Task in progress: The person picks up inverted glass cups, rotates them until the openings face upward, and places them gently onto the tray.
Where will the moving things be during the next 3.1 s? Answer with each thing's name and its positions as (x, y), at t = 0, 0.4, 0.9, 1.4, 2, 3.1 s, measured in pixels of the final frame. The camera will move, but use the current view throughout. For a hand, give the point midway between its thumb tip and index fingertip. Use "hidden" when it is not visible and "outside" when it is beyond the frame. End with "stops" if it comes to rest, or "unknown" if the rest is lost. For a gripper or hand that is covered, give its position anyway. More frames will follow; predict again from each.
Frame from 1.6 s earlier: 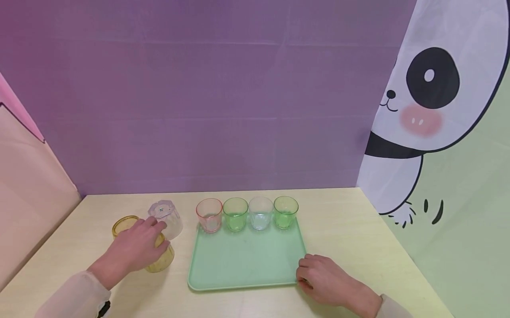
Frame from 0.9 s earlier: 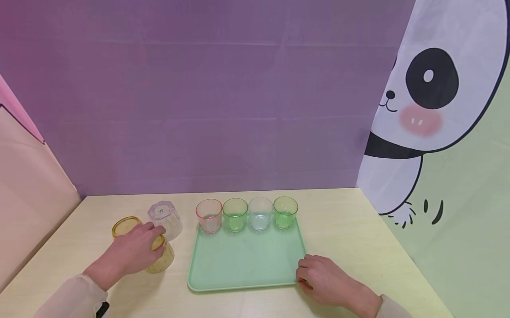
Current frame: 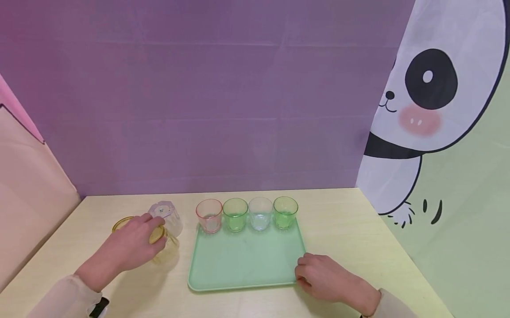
short yellow glass cup: (164, 245) (169, 241) (173, 240) (179, 237) (192, 236) (216, 245)
left hand: (160, 229) (165, 226) (167, 228) (173, 225) (177, 223) (201, 232)
right hand: (295, 279) (286, 273) (279, 259) (267, 251) (267, 240) (255, 237)

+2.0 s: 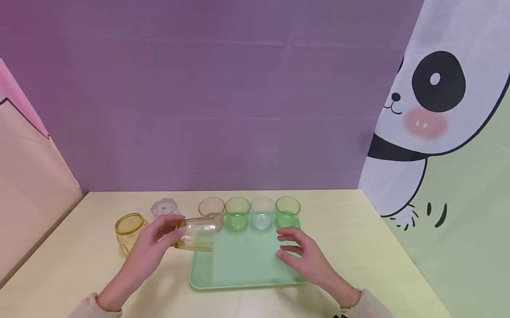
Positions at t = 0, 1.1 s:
short yellow glass cup: (194, 234) (219, 244)
left hand: (180, 221) (203, 230)
right hand: (270, 239) (258, 236)

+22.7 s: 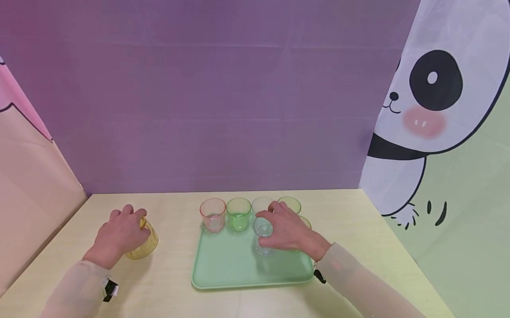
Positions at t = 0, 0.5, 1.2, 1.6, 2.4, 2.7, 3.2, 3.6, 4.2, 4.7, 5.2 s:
tall amber glass cup: (141, 239) (142, 238) (144, 237) (150, 234) (163, 225) (167, 221) (169, 219) (174, 217) (180, 215) (192, 217) (197, 218)
left hand: (141, 220) (141, 220) (143, 219) (146, 217) (157, 211) (158, 209) (159, 209) (162, 206) (164, 205) (171, 207) (175, 208)
right hand: (253, 226) (252, 226) (254, 224) (254, 223) (253, 219) (254, 219) (253, 219) (253, 219) (252, 215) (251, 212) (249, 212)

